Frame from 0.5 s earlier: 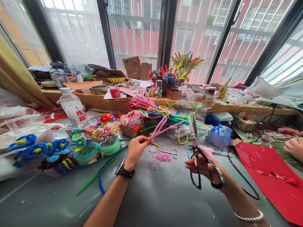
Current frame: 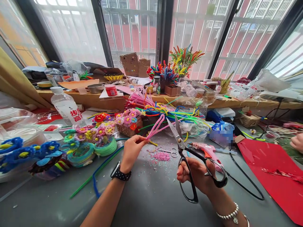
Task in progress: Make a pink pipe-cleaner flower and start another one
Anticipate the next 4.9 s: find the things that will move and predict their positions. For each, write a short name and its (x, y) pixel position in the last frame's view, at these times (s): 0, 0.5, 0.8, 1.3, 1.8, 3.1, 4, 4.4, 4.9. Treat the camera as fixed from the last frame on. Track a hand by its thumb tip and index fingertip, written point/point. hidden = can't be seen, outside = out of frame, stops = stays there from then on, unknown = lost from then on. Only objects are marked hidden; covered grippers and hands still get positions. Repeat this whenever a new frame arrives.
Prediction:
large black-handled scissors: (185, 150) (185, 150) (190, 146) (187, 142) (190, 143) (183, 145) (201, 163) (205, 169) (198, 171)
pink pipe cleaner: (156, 127) (164, 133) (171, 136) (171, 136) (173, 137) (162, 129) (151, 121) (147, 122) (146, 122)
left hand: (149, 140)/(148, 141) (154, 143)/(153, 146) (160, 148)/(159, 151) (160, 149)/(159, 152) (161, 150)/(160, 152) (146, 137)/(148, 138) (142, 132)/(143, 135) (140, 133)/(141, 140) (138, 132)/(141, 138)
right hand: (209, 162)/(188, 173) (207, 161)/(187, 173) (206, 156)/(190, 162) (206, 154)/(188, 159) (207, 157)/(190, 163) (192, 162)/(181, 157) (205, 168)/(215, 180) (212, 175)/(219, 183) (206, 179)/(205, 184)

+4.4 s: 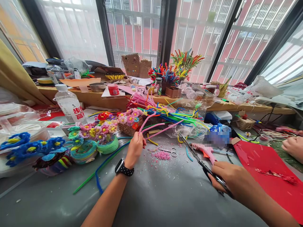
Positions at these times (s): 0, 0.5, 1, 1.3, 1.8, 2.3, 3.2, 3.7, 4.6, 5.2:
large black-handled scissors: (205, 167) (198, 169) (209, 175) stops
pink pipe cleaner: (150, 122) (149, 122) (145, 121) (147, 122) (142, 126) (145, 122) (146, 121) (145, 121) (143, 119) (143, 120)
pink pipe cleaner: (166, 129) (166, 129) (166, 129) (170, 128) (179, 129) (177, 129) (178, 143) (170, 141) (158, 144) (157, 144)
dark red pipe cleaner: hidden hidden hidden (147, 162) (131, 174) hidden hidden hidden hidden hidden
left hand: (143, 133)/(143, 139) (141, 132)/(143, 137) (140, 131)/(139, 138) (150, 138)/(143, 140) (137, 140)/(135, 139) (151, 135)/(145, 135) (153, 137)/(143, 139) (152, 136)/(144, 140) (149, 135)/(147, 135) (150, 136)/(147, 137)
right hand: (210, 174)/(216, 181) (205, 178)/(203, 183) (159, 137)/(160, 128) (167, 138)/(167, 127) (179, 136)/(178, 127) (180, 139)/(177, 129) (179, 135)/(174, 133) (173, 140)/(168, 138) (161, 153)/(162, 155) (162, 151)/(167, 162)

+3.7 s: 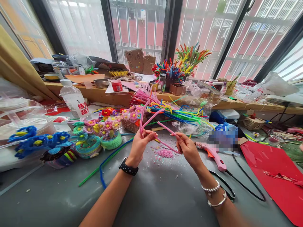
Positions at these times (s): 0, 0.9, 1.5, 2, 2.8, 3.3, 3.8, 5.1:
large black-handled scissors: (215, 175) (215, 175) (215, 175) (215, 175) (205, 170) (205, 171) (208, 161) (181, 150)
pink pipe cleaner: (149, 117) (146, 116) (146, 116) (179, 146) (163, 122) (156, 119) (149, 116) (144, 115)
pink pipe cleaner: (174, 139) (161, 141) (161, 142) (169, 145) (168, 130) (168, 138) (164, 129) (160, 124)
left hand: (155, 133)/(147, 137) (152, 132)/(150, 132) (153, 133)/(150, 134) (164, 146)/(162, 148) (160, 138)/(157, 140) (156, 134)/(148, 137) (153, 131)/(148, 136) (148, 129)/(151, 131)
right hand: (177, 137)/(171, 135) (165, 150)/(165, 152) (165, 149)/(170, 160) (170, 147)/(169, 150) (219, 194)/(219, 190) (217, 188)/(218, 186) (215, 174)/(209, 174) (202, 172)/(184, 177)

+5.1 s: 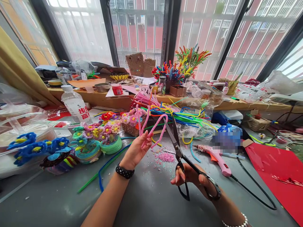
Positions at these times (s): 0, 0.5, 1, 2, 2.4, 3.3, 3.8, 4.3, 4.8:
large black-handled scissors: (181, 156) (183, 152) (186, 153) (187, 149) (188, 148) (186, 149) (188, 148) (188, 150) (189, 151)
pink pipe cleaner: (143, 119) (154, 123) (153, 123) (158, 123) (145, 121) stops
pink pipe cleaner: (160, 127) (166, 137) (166, 139) (170, 132) (167, 132) stops
left hand: (148, 133)/(151, 134) (157, 139)/(155, 142) (157, 139)/(152, 142) (162, 142)/(156, 143) (155, 137)/(152, 137) (147, 132)/(147, 134) (150, 135)/(145, 137) (139, 129)/(141, 138) (149, 133)/(147, 136)
right hand: (204, 180)/(185, 183) (200, 172)/(186, 177) (204, 173)/(191, 178) (207, 168)/(191, 175) (207, 169)/(191, 175) (204, 170)/(190, 175) (207, 169)/(192, 173) (208, 171)/(193, 175) (209, 171)/(194, 175)

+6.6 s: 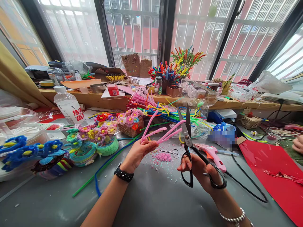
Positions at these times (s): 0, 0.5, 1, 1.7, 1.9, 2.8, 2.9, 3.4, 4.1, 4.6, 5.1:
large black-handled scissors: (190, 145) (191, 144) (194, 142) (209, 140) (202, 145) (218, 181) stops
pink pipe cleaner: (152, 127) (157, 129) (160, 130) (153, 126) (150, 125) (149, 125) (152, 128) (147, 124) (142, 136) stops
pink pipe cleaner: (172, 132) (174, 134) (177, 136) (169, 129) (165, 129) (160, 130) (162, 135) (182, 138) (174, 142) (166, 140) (168, 144)
left hand: (157, 143)/(145, 146) (161, 148)/(149, 149) (163, 150)/(149, 150) (158, 143)/(150, 148) (154, 140)/(150, 143) (144, 135)/(143, 140) (148, 137)/(147, 141) (144, 135)/(142, 138) (159, 142)/(159, 142) (154, 140)/(153, 143) (155, 143)/(154, 148)
right hand: (211, 168)/(191, 170) (215, 168)/(189, 167) (215, 162)/(192, 164) (203, 148)/(206, 164) (195, 155)/(200, 167) (171, 146)/(170, 149) (163, 140)/(163, 142) (180, 137)/(178, 139) (171, 143)/(168, 144) (186, 136)/(181, 135) (190, 136)/(187, 134)

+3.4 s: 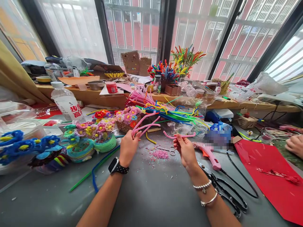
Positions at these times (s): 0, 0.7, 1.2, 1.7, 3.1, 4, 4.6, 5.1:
pink pipe cleaner: (145, 122) (139, 133) stops
pink pipe cleaner: (179, 136) (171, 139) (163, 138) (165, 142) (161, 146) (159, 152) (161, 148) (160, 144)
left hand: (142, 133)/(139, 136) (156, 139)/(156, 140) (151, 138)/(150, 141) (152, 141)/(151, 145) (162, 146)/(163, 142) (161, 145)/(161, 146) (159, 142)/(159, 140) (155, 139)/(154, 141)
right hand: (177, 135)/(175, 137) (168, 140)/(165, 141) (183, 134)/(178, 134) (186, 134)/(184, 132) (165, 147)/(161, 144) (161, 148)/(158, 148) (164, 144)/(163, 149) (157, 151)/(161, 137)

